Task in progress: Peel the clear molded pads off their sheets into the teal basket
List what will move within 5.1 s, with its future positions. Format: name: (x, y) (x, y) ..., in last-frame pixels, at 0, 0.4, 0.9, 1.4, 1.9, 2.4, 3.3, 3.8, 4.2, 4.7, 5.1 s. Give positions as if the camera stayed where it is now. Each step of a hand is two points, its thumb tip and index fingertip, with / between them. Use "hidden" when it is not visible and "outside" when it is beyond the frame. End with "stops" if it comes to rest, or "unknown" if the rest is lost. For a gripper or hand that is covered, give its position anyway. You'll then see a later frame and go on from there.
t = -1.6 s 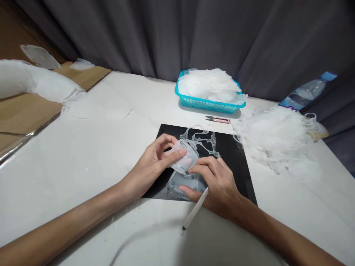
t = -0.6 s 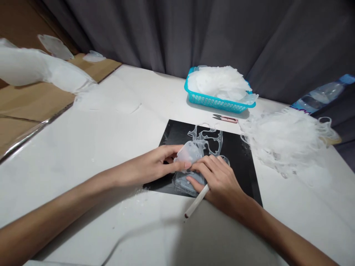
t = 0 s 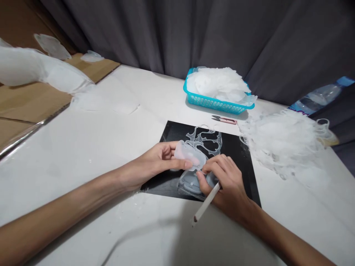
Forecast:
white flat trimming tool: (206, 203) (202, 201) (203, 203) (214, 183) (232, 178) (212, 190) (208, 203) (235, 165) (230, 188) (212, 194) (206, 206)
clear molded pad: (190, 156) (188, 157) (191, 155) (185, 147) (190, 149) (194, 152) (187, 155) (178, 156) (184, 158) (183, 163) (181, 166)
clear molded pad: (194, 183) (194, 183) (194, 183) (205, 181) (212, 169) (208, 171) (212, 170) stops
stringy clear molded sheet: (204, 143) (205, 143) (207, 143) (209, 150) (209, 147) (208, 144) (208, 145) (207, 147) stops
left hand: (196, 165)/(195, 161) (199, 171)/(190, 159) (202, 167)/(192, 169) (197, 153)/(190, 158) (194, 150)/(196, 157) (196, 154)/(198, 166) (200, 164)/(192, 164) (184, 171)/(177, 166) (188, 167)/(182, 163) (196, 170)/(185, 165) (196, 172)/(190, 167)
right hand: (202, 170)/(204, 178) (200, 168)/(200, 173) (206, 170)/(202, 178) (217, 160)/(216, 171) (223, 157)/(224, 151) (209, 163)/(208, 162) (204, 167)/(202, 171) (223, 147)/(223, 149) (215, 163)/(215, 159) (200, 170)/(199, 167) (200, 174)/(197, 175)

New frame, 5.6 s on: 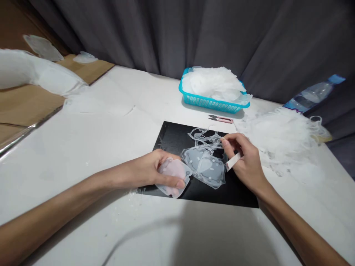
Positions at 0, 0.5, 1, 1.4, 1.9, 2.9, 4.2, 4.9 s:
white flat trimming tool: (233, 161) (228, 153) (211, 195) (212, 188) (210, 196) (222, 190) (214, 209) (222, 190)
clear molded pad: (173, 177) (177, 173) (181, 171) (185, 162) (189, 166) (190, 157) (189, 167) (196, 165)
left hand: (185, 187)/(178, 184) (189, 172)/(190, 180) (189, 159)/(196, 174) (189, 172)/(184, 160) (183, 168)/(188, 168) (187, 153)/(185, 158) (195, 162)/(190, 169) (188, 171)/(195, 171)
right hand: (222, 143)/(222, 144) (227, 140)/(233, 140) (198, 172)/(199, 168) (203, 166)/(206, 171) (205, 168)/(201, 168) (206, 167)/(206, 163) (204, 173)/(197, 167) (211, 164)/(208, 157)

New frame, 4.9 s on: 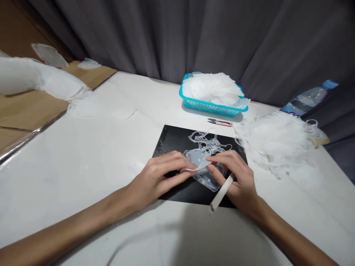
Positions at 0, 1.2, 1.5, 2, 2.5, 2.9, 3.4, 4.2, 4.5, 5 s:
white flat trimming tool: (222, 193) (219, 194) (218, 192) (258, 176) (289, 139) (263, 179) (243, 190) (245, 212) (239, 215) (248, 213)
clear molded pad: (197, 168) (196, 166) (198, 168) (232, 150) hidden hidden hidden hidden hidden hidden
left hand: (189, 174)/(196, 174) (186, 173)/(196, 170) (183, 173)/(196, 170) (193, 175)/(198, 157) (192, 171)/(188, 168) (187, 165)/(182, 162) (192, 190)/(202, 189) (195, 194)/(204, 189) (198, 193)/(198, 195) (197, 194)/(199, 194)
right hand: (211, 167)/(208, 160) (212, 164)/(208, 162) (212, 164)/(207, 163) (247, 146)/(250, 147) (288, 125)/(289, 121) (232, 169)/(217, 171) (212, 189)/(211, 189) (208, 190)/(207, 193) (208, 194)/(206, 195) (210, 190)/(211, 195)

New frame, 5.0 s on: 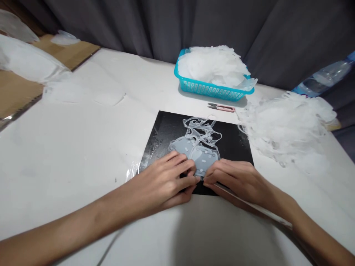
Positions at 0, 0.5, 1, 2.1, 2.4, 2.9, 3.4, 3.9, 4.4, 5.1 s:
white flat trimming tool: (251, 205) (254, 212) (251, 216) (234, 215) (238, 215) (253, 196) (262, 206) (263, 220) (217, 205) (214, 211)
clear molded pad: (205, 160) (205, 160) (205, 160) (197, 155) (197, 155) (205, 153) (196, 150) (195, 159) (194, 161) (190, 162)
left hand: (194, 185)/(197, 185) (194, 185)/(195, 185) (196, 185)/(199, 185) (201, 170)/(200, 183) (198, 170)/(191, 183) (185, 180)/(182, 186) (187, 160)/(172, 160) (191, 166)/(195, 164) (200, 162)/(196, 167) (200, 164)/(199, 168)
right hand: (209, 181)/(209, 186) (214, 183)/(219, 191) (215, 185)/(215, 192) (206, 182)/(201, 167) (206, 177)/(201, 164) (223, 154)/(216, 148) (214, 170)/(206, 157) (233, 162)/(217, 153) (213, 162)/(204, 164) (210, 164)/(202, 166)

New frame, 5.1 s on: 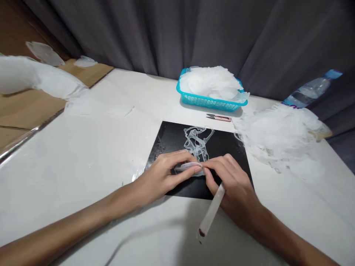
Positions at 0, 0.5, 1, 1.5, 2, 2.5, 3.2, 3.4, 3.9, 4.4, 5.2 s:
white flat trimming tool: (212, 211) (216, 203) (226, 198) (216, 216) (203, 222) (244, 178) (229, 184) (226, 184) (218, 191) (215, 193) (224, 170)
clear molded pad: (190, 167) (194, 165) (202, 167) (197, 171) (199, 173) (225, 153) (217, 168) (211, 167) (209, 178) (209, 177) (221, 161)
left hand: (199, 169)/(198, 173) (200, 166)/(201, 170) (196, 168)/(194, 163) (188, 175)/(180, 166) (194, 182)/(188, 183) (189, 173)/(176, 177) (189, 153)/(189, 157) (190, 153)/(187, 159) (200, 167)/(187, 160) (196, 167)/(198, 172) (189, 169)/(187, 175)
right hand: (208, 169)/(201, 170) (213, 167)/(203, 164) (217, 168)/(208, 151) (208, 182)/(205, 186) (196, 187)/(199, 192) (239, 148)/(238, 156) (228, 163)/(221, 153) (224, 162)/(211, 147) (209, 167)/(207, 167) (211, 165)/(212, 171) (224, 153)/(225, 156)

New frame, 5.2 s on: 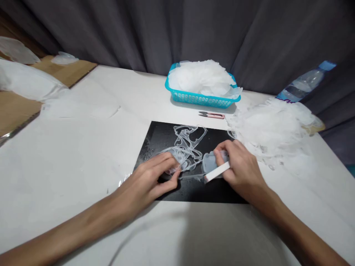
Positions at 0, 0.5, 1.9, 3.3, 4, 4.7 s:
white flat trimming tool: (217, 172) (220, 186) (261, 149) (218, 201) stops
clear molded pad: (214, 163) (209, 173) (223, 155) (192, 165) (191, 160) (189, 159)
stringy clear molded sheet: (185, 151) (182, 151) (177, 154) stops
left hand: (179, 174)/(177, 180) (170, 163)/(167, 168) (177, 176)/(181, 160) (177, 171)/(182, 171) (179, 171)/(181, 170) (175, 173)/(178, 171)
right hand: (217, 154)/(218, 158) (215, 159)/(207, 151) (233, 139)/(234, 143) (209, 168)/(203, 165) (206, 172)/(204, 175) (203, 176)/(200, 174)

